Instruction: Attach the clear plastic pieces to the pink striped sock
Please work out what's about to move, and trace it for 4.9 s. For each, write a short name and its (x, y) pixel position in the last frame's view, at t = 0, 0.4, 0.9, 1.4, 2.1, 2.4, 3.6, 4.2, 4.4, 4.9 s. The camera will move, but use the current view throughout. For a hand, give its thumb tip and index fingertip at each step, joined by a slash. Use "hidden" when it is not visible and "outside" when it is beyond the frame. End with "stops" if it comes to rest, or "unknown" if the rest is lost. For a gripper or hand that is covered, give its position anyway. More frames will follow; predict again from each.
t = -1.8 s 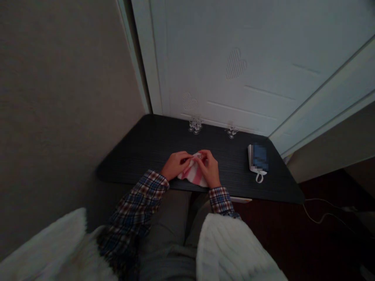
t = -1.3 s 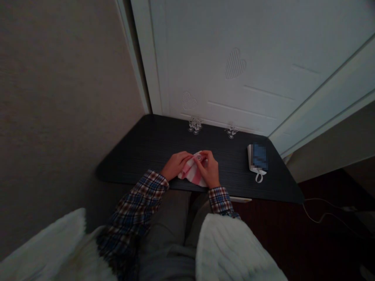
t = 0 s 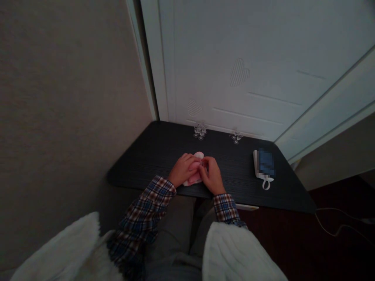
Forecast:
pink and white striped cloth: (195, 171) (195, 171) (195, 166) (192, 161) (189, 163) (189, 162) (193, 164) stops
left hand: (201, 168)/(201, 162) (200, 167)/(201, 162) (195, 160)/(195, 154) (189, 154)/(187, 146) (185, 154)/(184, 153) (182, 151)/(181, 150) (192, 158)/(193, 154) (191, 157)/(193, 154) (192, 157)/(194, 155) (194, 159)/(196, 153)
right hand: (199, 166)/(201, 160) (201, 164)/(202, 159) (207, 161)/(209, 157) (202, 164)/(203, 158) (202, 164)/(202, 159) (202, 164)/(203, 159) (202, 164)/(203, 157) (201, 164)/(201, 159) (202, 163)/(202, 158) (205, 163)/(205, 158)

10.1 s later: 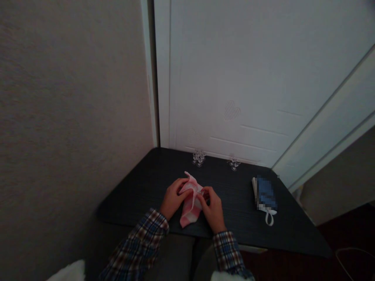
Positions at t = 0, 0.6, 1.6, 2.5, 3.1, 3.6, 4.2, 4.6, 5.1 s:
right hand: (199, 195)/(200, 193) (201, 193)/(202, 189) (201, 194)/(202, 190) (202, 193)/(202, 188) (204, 192)/(204, 188) (204, 192)/(205, 188) (201, 194)/(203, 188) stops

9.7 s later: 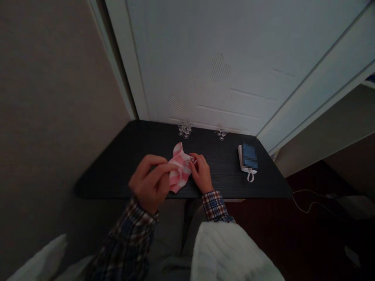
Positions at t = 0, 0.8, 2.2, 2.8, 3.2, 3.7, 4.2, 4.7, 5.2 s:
left hand: (170, 165)/(170, 159) (174, 157)/(175, 156) (176, 153)/(177, 153) stops
right hand: (189, 162)/(190, 155) (187, 163)/(188, 158) (187, 165)/(188, 162) (188, 163)/(190, 154) (190, 162)/(193, 154) (191, 162)/(191, 160) (188, 164)/(189, 158) (188, 164)/(189, 163) (188, 163)/(189, 162)

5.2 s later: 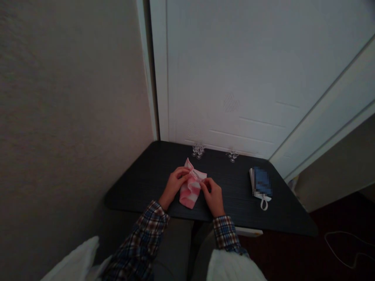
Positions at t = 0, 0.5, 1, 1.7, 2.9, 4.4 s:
pink and white striped cloth: (192, 185) (192, 183) (193, 184) (183, 183) (188, 185) (189, 182)
left hand: (189, 172)/(190, 170) (189, 173)/(190, 171) (193, 175)/(194, 174) (187, 176)/(186, 172) (192, 175)/(194, 173) (197, 181)/(197, 175)

